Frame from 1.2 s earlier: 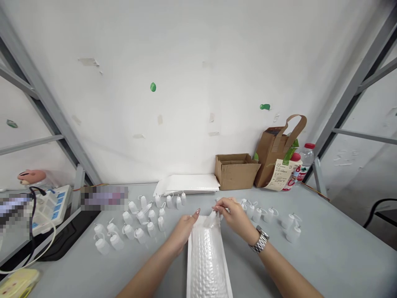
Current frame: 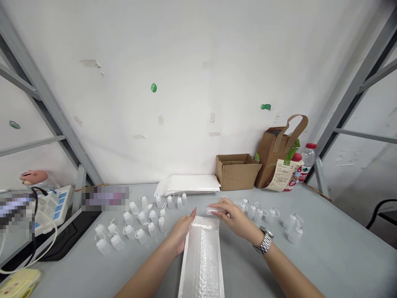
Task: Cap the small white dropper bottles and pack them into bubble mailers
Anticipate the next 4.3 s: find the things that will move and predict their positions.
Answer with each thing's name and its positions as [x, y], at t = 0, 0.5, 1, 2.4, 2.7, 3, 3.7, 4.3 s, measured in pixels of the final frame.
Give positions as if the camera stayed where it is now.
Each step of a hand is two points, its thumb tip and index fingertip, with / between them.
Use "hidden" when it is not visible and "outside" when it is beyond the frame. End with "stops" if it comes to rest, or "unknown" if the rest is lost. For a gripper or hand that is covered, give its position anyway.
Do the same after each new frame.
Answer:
white bubble mailer: [202, 261] [204, 266] [203, 261] [209, 260] [339, 251] [333, 232] [327, 210] [330, 211]
small white dropper bottle: [212, 212] [205, 227] hidden hidden hidden hidden hidden hidden
left hand: [199, 208]/[202, 221] [203, 211]/[210, 226] [195, 205]/[207, 215] [200, 208]/[203, 202] [198, 206]/[204, 205] [199, 208]/[204, 206] [200, 209]/[206, 209] [203, 212]/[207, 211]
right hand: [214, 211]/[208, 208] [203, 231]/[199, 227] [199, 223]/[199, 229] [212, 214]/[208, 212] [301, 225]/[295, 217] unknown

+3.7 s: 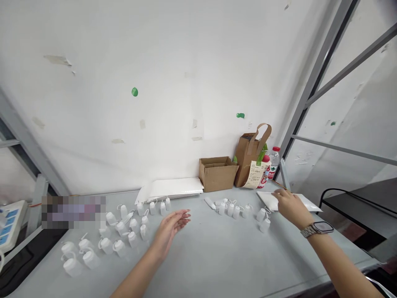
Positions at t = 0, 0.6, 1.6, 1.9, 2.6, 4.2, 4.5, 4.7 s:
white bubble mailer: [176, 186] [170, 185] [191, 253] [186, 255] [179, 259] [184, 258] stops
small white dropper bottle: [221, 209] hidden [221, 208] [203, 203] [193, 216] hidden hidden hidden
small white dropper bottle: hidden hidden hidden hidden [223, 205] [209, 204] [196, 203] [190, 217]
left hand: [184, 212]/[189, 211] [186, 214]/[190, 214] [185, 215]/[185, 212] [186, 218]/[185, 215] [186, 213]/[185, 218] [180, 210]/[182, 222] unknown
right hand: [280, 200]/[268, 196] [189, 188]/[189, 187] [221, 202]/[222, 203] [207, 193]/[205, 197] [200, 210]/[196, 211] [209, 204]/[210, 204] [199, 204]/[198, 204] [192, 216]/[193, 213]

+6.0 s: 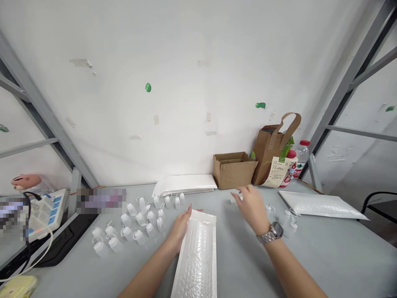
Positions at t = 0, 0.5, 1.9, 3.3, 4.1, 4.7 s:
white bubble mailer: [197, 257] [198, 256] [202, 250] hidden [306, 197] [306, 197]
white bubble mailer: [188, 182] [188, 182] [188, 182] [188, 182] [188, 182] [186, 171]
left hand: [195, 205]/[203, 212] [194, 205]/[203, 211] [187, 199]/[195, 201] [199, 210]/[205, 209] [199, 211]/[204, 210] [200, 209]/[205, 212]
right hand: [233, 194]/[234, 190] [245, 191]/[247, 200] [201, 218]/[201, 220] unknown

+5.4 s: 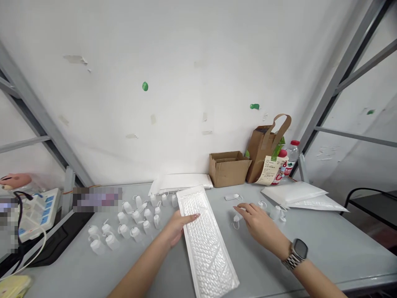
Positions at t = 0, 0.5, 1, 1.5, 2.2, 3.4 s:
white bubble mailer: [207, 242] [204, 244] [194, 244] [191, 242] [197, 244] [193, 246]
small white dropper bottle: [238, 217] [215, 195] [212, 200] hidden hidden hidden
left hand: [199, 213]/[200, 209] [201, 217]/[200, 212] [205, 222]/[203, 217] [194, 205]/[196, 214] [199, 211]/[199, 212] [198, 208]/[198, 220]
right hand: [247, 217]/[233, 211] [217, 192]/[215, 183] [210, 198]/[212, 191] [206, 202]/[211, 212] [226, 196]/[226, 195] [206, 206]/[205, 210]

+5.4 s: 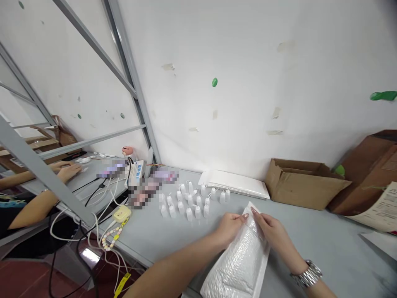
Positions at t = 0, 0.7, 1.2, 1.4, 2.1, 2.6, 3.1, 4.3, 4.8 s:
white bubble mailer: [241, 258] [242, 253] [241, 257] [247, 262] outside outside stops
white bubble mailer: [239, 182] [239, 182] [239, 182] [239, 182] [239, 182] [239, 182] [230, 180] [265, 258] [262, 260]
right hand: [250, 213]/[254, 227] [262, 209]/[263, 218] [259, 213]/[252, 214] [275, 219]/[277, 229] outside [315, 212]/[307, 198] [248, 188]/[247, 184] outside outside

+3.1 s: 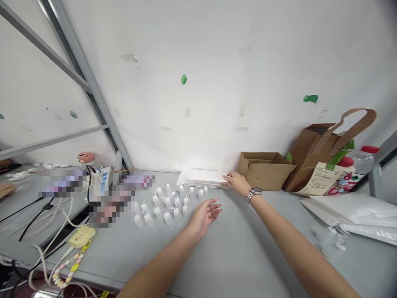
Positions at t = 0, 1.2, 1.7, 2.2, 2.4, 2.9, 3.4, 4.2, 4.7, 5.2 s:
white bubble mailer: [207, 176] [238, 245] [237, 247] [237, 248] [237, 248] [237, 254] [222, 247] [220, 249] [235, 250] [230, 254]
small white dropper bottle: hidden hidden [332, 249] [322, 242] [322, 242] [282, 206] [243, 207] hidden hidden hidden
small white dropper bottle: hidden hidden [341, 228] [341, 228] [341, 228] [341, 228] [341, 228] [341, 228] [308, 215] hidden
left hand: [213, 201]/[218, 200] [228, 211]/[227, 207] [227, 210]/[226, 208] [227, 210]/[227, 209] [227, 210]/[227, 209] [227, 209]/[226, 209] [230, 219]/[225, 215] [225, 205]/[222, 217] [229, 213]/[227, 209] [233, 223]/[230, 216]
right hand: [224, 182]/[222, 178] [346, 249]/[393, 236] [343, 255]/[343, 257] [318, 240]/[331, 238] [316, 239]/[317, 236] [276, 198]/[271, 204] [239, 207]/[238, 205] [232, 211]/[233, 222] [305, 211]/[310, 212] unknown

